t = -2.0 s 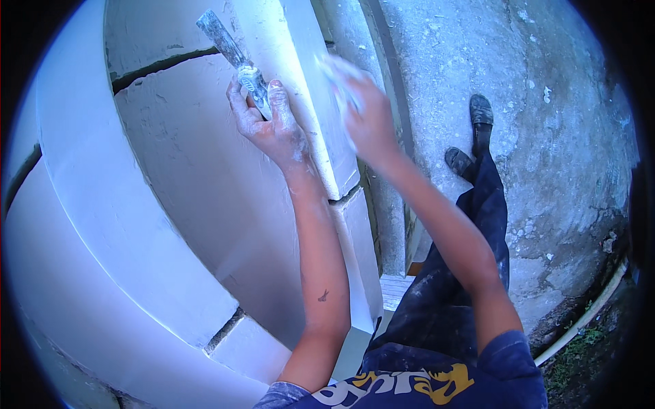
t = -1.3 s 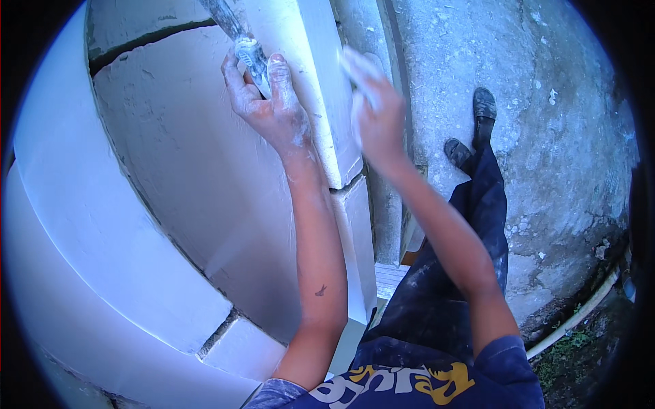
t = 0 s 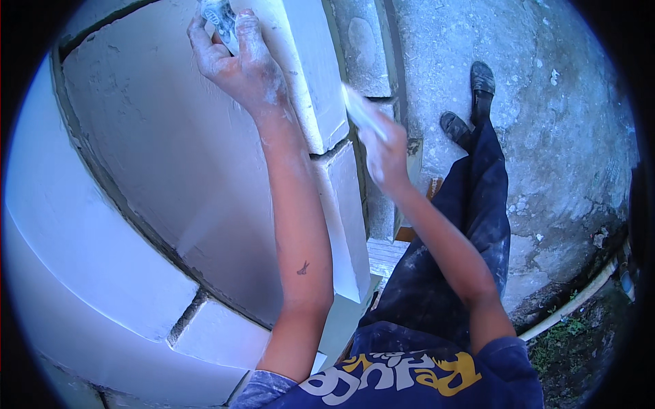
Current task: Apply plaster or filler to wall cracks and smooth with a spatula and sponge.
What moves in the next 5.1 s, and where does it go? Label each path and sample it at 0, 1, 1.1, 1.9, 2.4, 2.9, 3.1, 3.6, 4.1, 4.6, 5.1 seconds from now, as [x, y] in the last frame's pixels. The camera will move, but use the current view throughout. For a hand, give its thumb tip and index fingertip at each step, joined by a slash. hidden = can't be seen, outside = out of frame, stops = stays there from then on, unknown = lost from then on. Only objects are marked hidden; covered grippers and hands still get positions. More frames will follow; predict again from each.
narrow metal putty knife: [216, 10] [366, 156] [364, 145] [365, 129] [355, 121] [351, 73] [355, 85] [407, 148] [352, 81] [262, 4] outside
white sanding sponge: [364, 113] [380, 131] [379, 123] [377, 109] [368, 99] [365, 36] [368, 52] [396, 95] [350, 29] [342, 125] [342, 68]
left hand: [244, 18]/[222, 8] [390, 186]/[365, 170] [399, 176]/[368, 161] [408, 114]/[390, 109] [411, 103]/[393, 100] [410, 109]/[393, 105] [408, 109]/[392, 104] [420, 173]/[408, 163] [265, 20]/[250, 23] outside outside
right hand: [363, 130]/[350, 90] [368, 159]/[368, 135] [370, 151]/[368, 132] [374, 143]/[363, 116] [362, 131]/[353, 108] [360, 72]/[351, 47] [363, 86]/[353, 64] [385, 126]/[378, 82] [324, 23]/outside [335, 137]/[337, 107] [336, 77]/[340, 51]

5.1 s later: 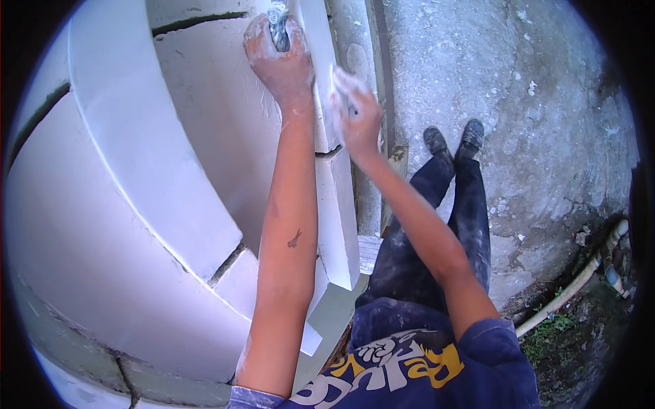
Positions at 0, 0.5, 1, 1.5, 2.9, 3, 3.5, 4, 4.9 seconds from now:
white sanding sponge: [338, 89] [334, 45] [331, 34] [339, 92] [354, 104] [356, 105] [351, 127] [355, 135] [350, 102]
left hand: [292, 25]/[275, 20] [299, 25]/[283, 16] [293, 23]/[277, 16] [299, 24]/[282, 13] [296, 10]/[278, 3] [295, 10]/[277, 3] [291, 4]/outside [297, 5]/[289, 5] [293, 9]/[270, 1]
right hand: [333, 96]/[337, 75] [330, 48]/[336, 26] [324, 40]/[327, 14] [337, 103]/[340, 70] [349, 115]/[355, 93] [348, 119]/[354, 98] [345, 139]/[349, 117] [345, 137]/[348, 118] [346, 108]/[348, 101]

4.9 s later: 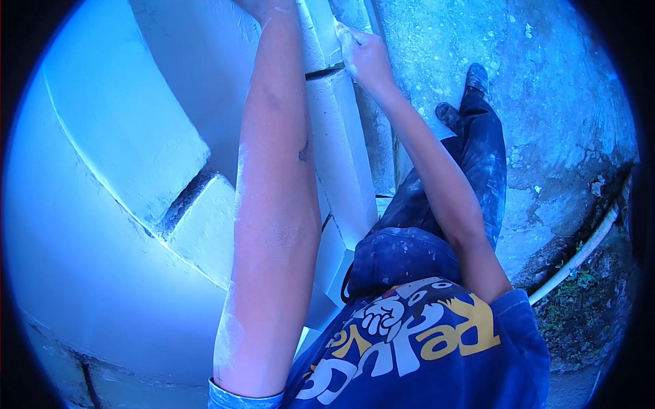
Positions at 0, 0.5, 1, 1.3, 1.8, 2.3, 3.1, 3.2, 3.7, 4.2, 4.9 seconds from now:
white sanding sponge: [343, 34] [355, 62] [352, 52] [353, 58] [349, 40] [345, 46] [339, 47] [342, 60] [342, 49] [343, 50] [345, 64]
right hand: [339, 38]/[341, 35] [357, 54]/[342, 53] [351, 41]/[340, 53] [354, 43]/[344, 62] [344, 45]/[346, 43] [342, 54]/[339, 39] [334, 54]/[326, 27] [335, 62]/[328, 36] [334, 48]/[328, 26] [334, 49]/[324, 23] [337, 63]/[327, 36]

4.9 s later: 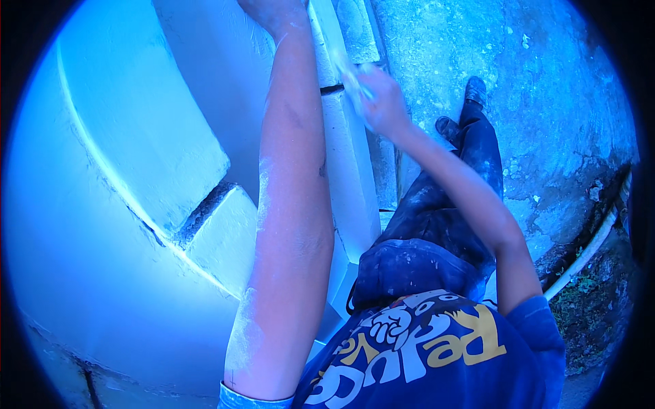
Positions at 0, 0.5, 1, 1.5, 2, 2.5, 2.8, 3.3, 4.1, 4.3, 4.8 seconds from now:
white sanding sponge: [354, 79] [355, 77] [356, 66] [348, 63] [348, 57] [353, 53] [351, 31] [348, 1] [351, 83] [320, 7] [331, 11]
right hand: [346, 78]/[338, 51] [347, 77]/[341, 54] [345, 63]/[340, 43] [341, 61]/[339, 40] [341, 54]/[338, 34] [344, 51]/[340, 28] outside [336, 0]/outside [347, 80]/[337, 49] [326, 9]/outside [328, 14]/outside

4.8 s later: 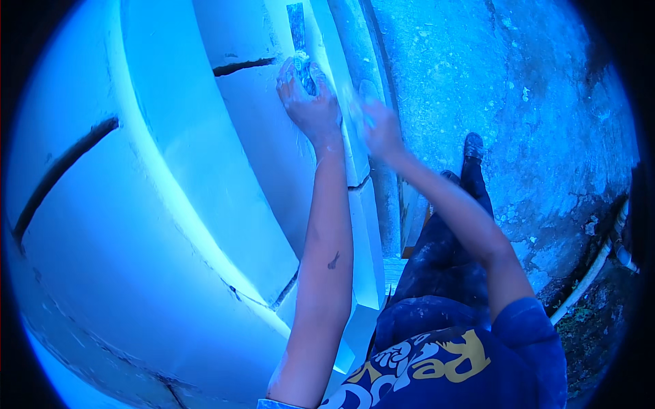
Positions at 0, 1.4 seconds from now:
white sanding sponge: [355, 105] [340, 51]
right hand: [353, 108]/[347, 86] [338, 61]/[330, 38]

